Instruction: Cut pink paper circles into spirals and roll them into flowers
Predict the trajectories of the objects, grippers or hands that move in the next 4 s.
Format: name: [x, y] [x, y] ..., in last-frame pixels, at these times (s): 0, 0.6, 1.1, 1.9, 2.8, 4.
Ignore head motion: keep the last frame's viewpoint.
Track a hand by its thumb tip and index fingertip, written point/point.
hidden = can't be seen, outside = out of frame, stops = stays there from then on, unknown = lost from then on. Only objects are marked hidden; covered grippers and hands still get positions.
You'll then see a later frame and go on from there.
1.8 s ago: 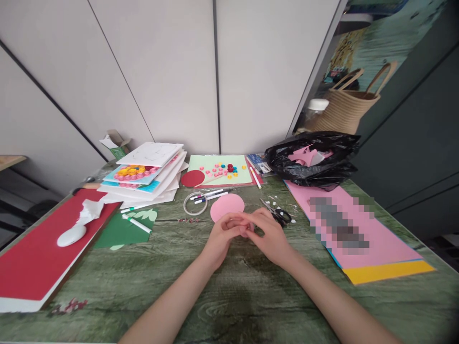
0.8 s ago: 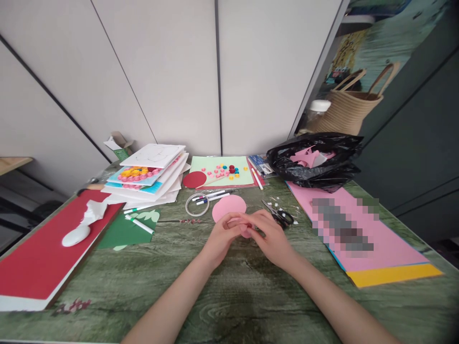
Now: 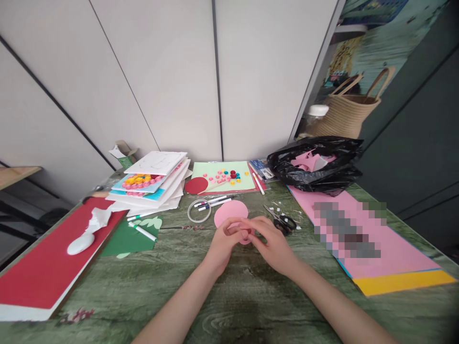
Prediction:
pink paper spiral: [245, 234] [245, 233] [248, 232] [249, 234] [252, 235] [258, 237]
left hand: [249, 232]/[247, 221] [251, 234]/[250, 224] [253, 237]/[250, 224] [252, 237]/[250, 225] [250, 237]/[250, 224] [256, 241]/[254, 229]

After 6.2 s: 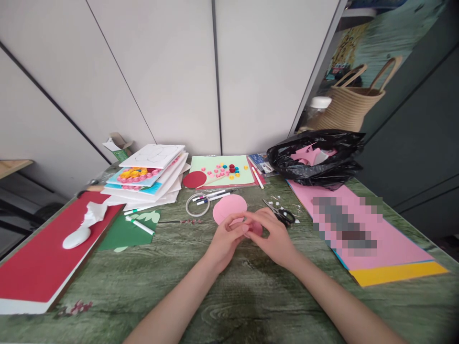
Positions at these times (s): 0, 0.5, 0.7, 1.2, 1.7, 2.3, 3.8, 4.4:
left hand: [248, 227]/[247, 215] [249, 225]/[249, 217] [249, 226]/[248, 217] [249, 226]/[248, 215] [244, 224]/[242, 213] [247, 225]/[247, 215] [251, 232]/[252, 218] [253, 235]/[252, 222]

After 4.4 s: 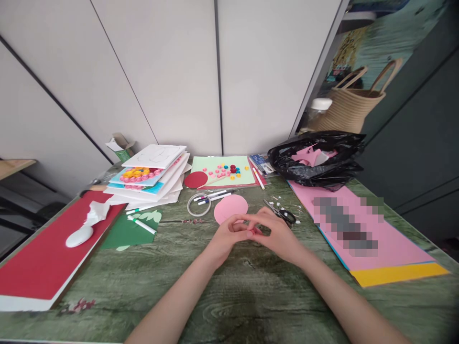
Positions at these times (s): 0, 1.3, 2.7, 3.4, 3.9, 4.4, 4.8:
left hand: [255, 234]/[254, 222] [253, 229]/[250, 217] [251, 230]/[249, 217] [250, 226]/[248, 215] [252, 229]/[251, 218] [251, 228]/[251, 217] [243, 222]/[240, 214]
right hand: [249, 233]/[239, 215] [251, 229]/[241, 214] [250, 229]/[240, 213] [251, 228]/[239, 214] [249, 231]/[239, 215] [249, 230]/[239, 216] [250, 226]/[248, 205]

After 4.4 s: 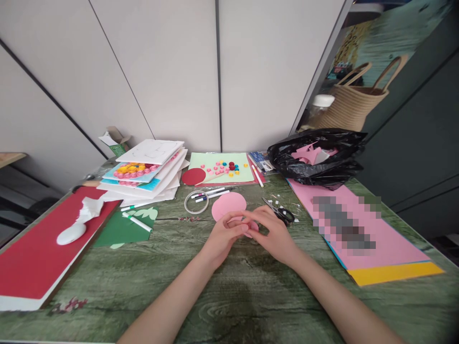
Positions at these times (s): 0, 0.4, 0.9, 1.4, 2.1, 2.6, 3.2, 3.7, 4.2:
left hand: [250, 227]/[250, 216] [242, 221]/[238, 212] [250, 226]/[243, 217] [247, 229]/[249, 221] [247, 228]/[242, 212] [248, 229]/[245, 208] [250, 226]/[241, 208] [248, 224]/[238, 207] [247, 224]/[237, 205]
right hand: [247, 228]/[238, 214] [249, 225]/[246, 204] [252, 219]/[250, 203] [254, 226]/[250, 223] [253, 225]/[247, 223] [251, 227]/[249, 226] [251, 224]/[250, 224] [251, 224]/[243, 219] [250, 225]/[242, 221]

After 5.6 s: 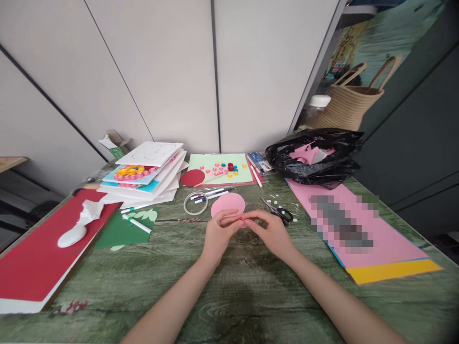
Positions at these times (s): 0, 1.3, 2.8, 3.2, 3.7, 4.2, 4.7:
left hand: [243, 222]/[238, 212] [245, 225]/[238, 211] [244, 223]/[242, 220] stops

